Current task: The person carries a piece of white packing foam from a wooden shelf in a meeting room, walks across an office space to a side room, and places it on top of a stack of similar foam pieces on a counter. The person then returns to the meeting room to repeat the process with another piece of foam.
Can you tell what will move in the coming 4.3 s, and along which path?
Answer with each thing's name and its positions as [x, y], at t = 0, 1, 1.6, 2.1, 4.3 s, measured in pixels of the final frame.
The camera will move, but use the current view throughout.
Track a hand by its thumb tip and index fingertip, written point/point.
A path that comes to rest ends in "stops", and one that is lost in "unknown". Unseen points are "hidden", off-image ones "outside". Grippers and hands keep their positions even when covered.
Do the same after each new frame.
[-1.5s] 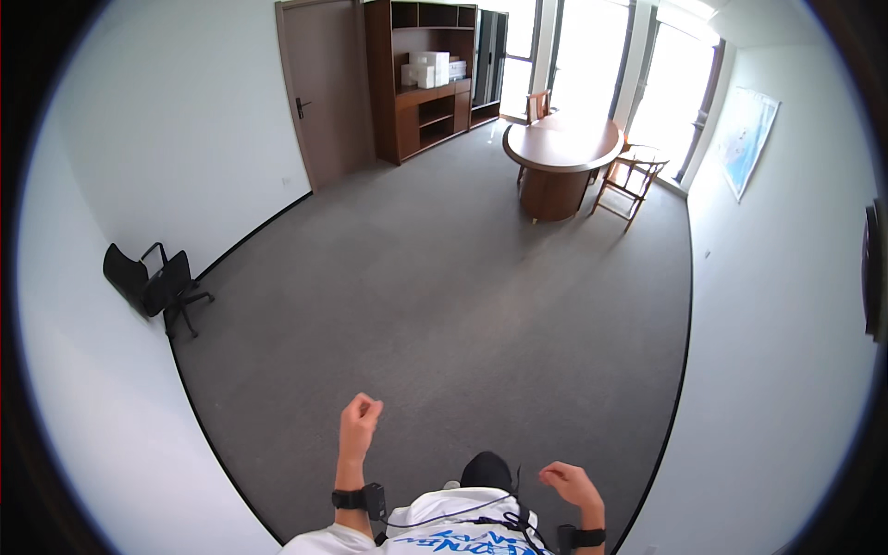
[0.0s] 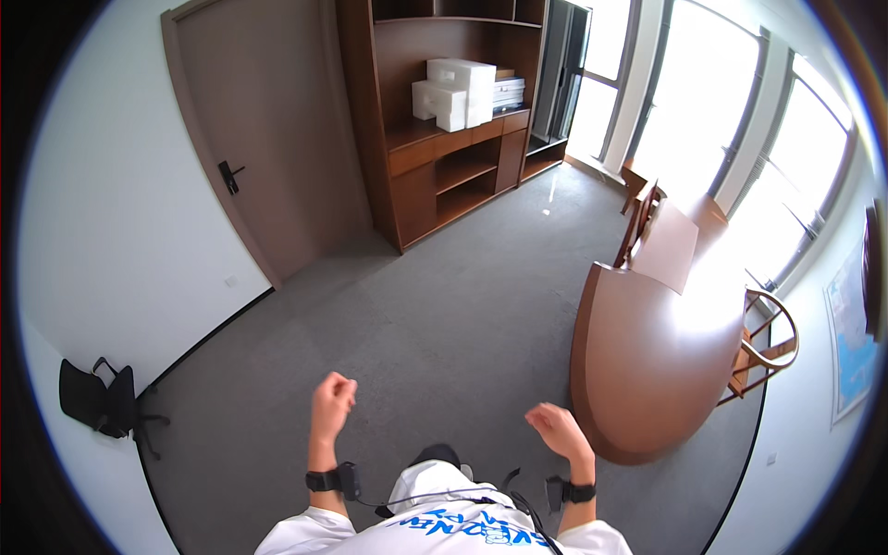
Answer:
white notched packing foam block: [480, 78] [480, 78] [480, 78] [471, 73] [441, 244]
left hand: [351, 378]/[349, 389] [457, 141]/[456, 145] [463, 110]/[463, 115] [467, 122]/[472, 126] [528, 255]/[522, 271]
right hand: [532, 418]/[529, 415] [550, 177]/[548, 177] [521, 87]/[517, 86] [482, 77]/[472, 64] [363, 213]/[359, 224]

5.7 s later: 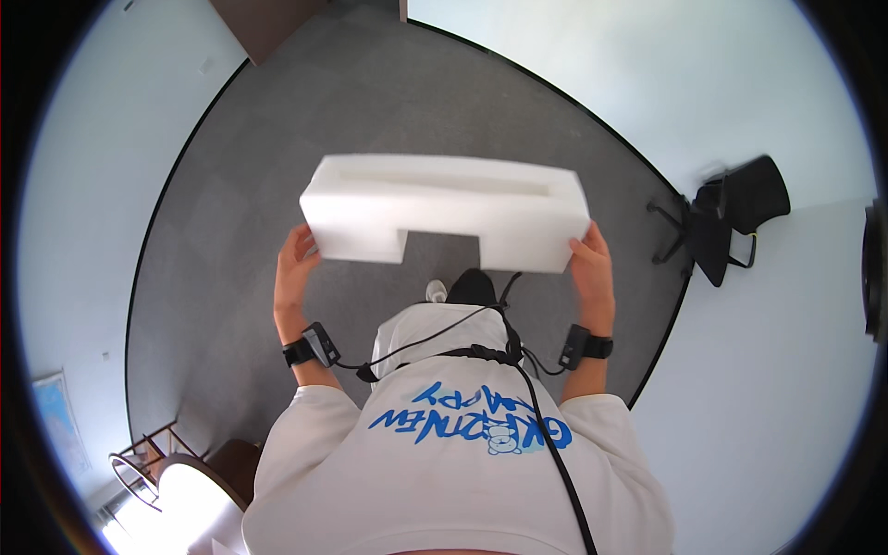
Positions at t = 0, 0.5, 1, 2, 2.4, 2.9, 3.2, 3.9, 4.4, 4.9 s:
white notched packing foam block: [444, 208] [371, 159] [341, 108] [357, 47] [324, 29] outside outside outside outside outside
left hand: [320, 248]/[319, 228] [256, 198]/[272, 200] [259, 146]/[250, 156] [283, 68]/[272, 69] [265, 35]/[265, 33] [240, 12]/[236, 11] outside outside outside outside
right hand: [572, 232]/[567, 213] [478, 126]/[476, 132] [421, 87]/[430, 83] [424, 38]/[458, 31] [398, 35]/[419, 26] outside outside outside outside outside

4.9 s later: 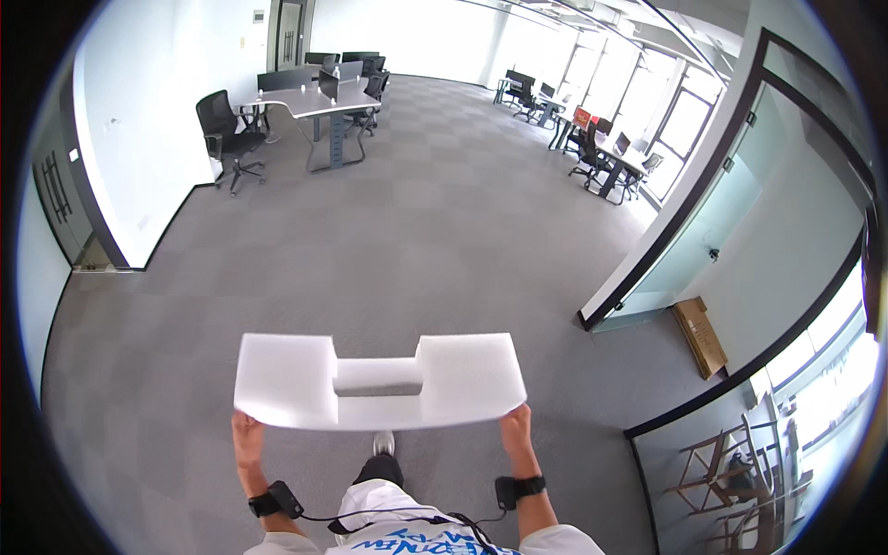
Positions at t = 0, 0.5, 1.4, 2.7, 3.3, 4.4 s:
white notched packing foam block: [379, 383] [427, 251] [405, 110] [429, 89] [440, 81] [461, 74]
left hand: [257, 406]/[257, 391] [367, 230]/[360, 237] [361, 110]/[362, 113] [409, 79]/[409, 83] [419, 74]/[420, 76] [444, 70]/[445, 71]
right hand: [498, 396]/[495, 389] [501, 268]/[495, 274] [453, 114]/[449, 116] [456, 96]/[455, 98] [468, 87]/[468, 88] [479, 76]/[477, 76]

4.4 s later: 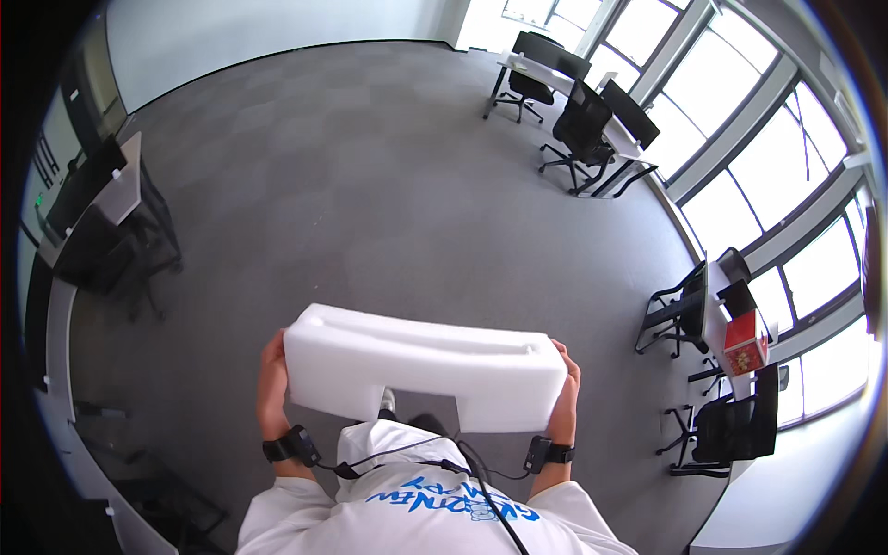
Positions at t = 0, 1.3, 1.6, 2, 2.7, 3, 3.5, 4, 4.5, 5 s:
white notched packing foam block: [423, 368] [464, 98] [453, 64] [456, 53] [476, 35] [484, 36] [507, 37] [523, 32] [530, 34] [535, 27]
left hand: [290, 339]/[298, 328] [426, 55]/[424, 59] [416, 30]/[419, 38] [421, 21]/[421, 28] [451, 17]/[449, 16] [460, 14]/[460, 15] [494, 14]/[494, 15] [502, 13]/[503, 14] [519, 14]/[519, 16] [521, 9]/[520, 10]
right hand: [554, 354]/[544, 350] [517, 91]/[514, 92] [496, 52]/[494, 51] [496, 37]/[494, 37] [505, 24]/[505, 24] [515, 27]/[513, 28] [529, 31]/[529, 33] [542, 29]/[541, 29] [549, 29]/[548, 30] [556, 24]/[555, 25]

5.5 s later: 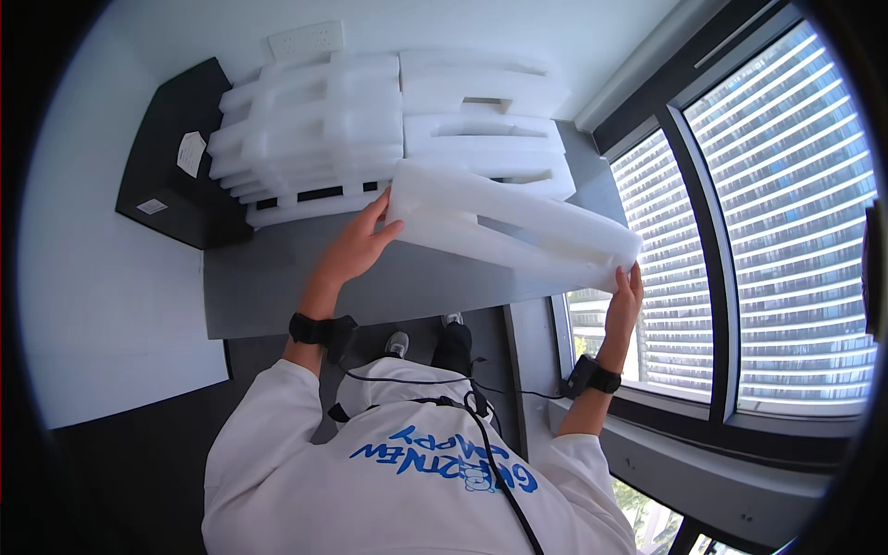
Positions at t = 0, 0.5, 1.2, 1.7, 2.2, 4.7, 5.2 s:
white notched packing foam block: [511, 223] [486, 137] [479, 154] [488, 154] [488, 154] hidden hidden
left hand: [400, 215]/[393, 183] [427, 142]/[405, 114] [414, 150]/[422, 116] [451, 181]/[441, 137] [361, 482]/[352, 478] unknown
right hand: [621, 264]/[626, 251] [580, 136]/[587, 123] [565, 129]/[571, 122] [575, 131]/[591, 122] [399, 329]/[386, 327] unknown

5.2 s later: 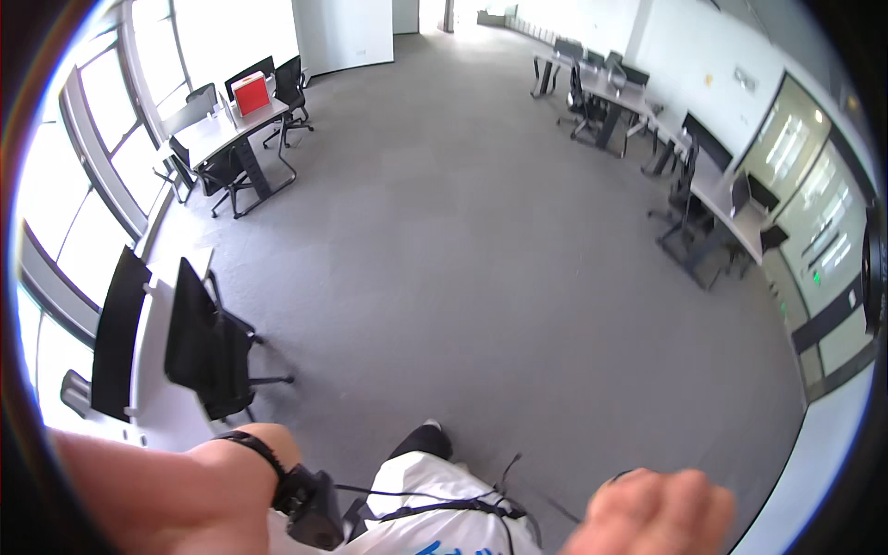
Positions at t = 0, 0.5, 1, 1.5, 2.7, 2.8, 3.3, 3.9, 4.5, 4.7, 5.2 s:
right hand: outside [492, 181]/[480, 176] [437, 93]/[431, 93] [439, 82]/[436, 82] [425, 38]/[424, 38] [416, 28]/[415, 29] [417, 28]/[417, 28] [410, 18]/[410, 18] [422, 22]/[421, 22] [418, 17]/[417, 17] [417, 13]/[416, 12]

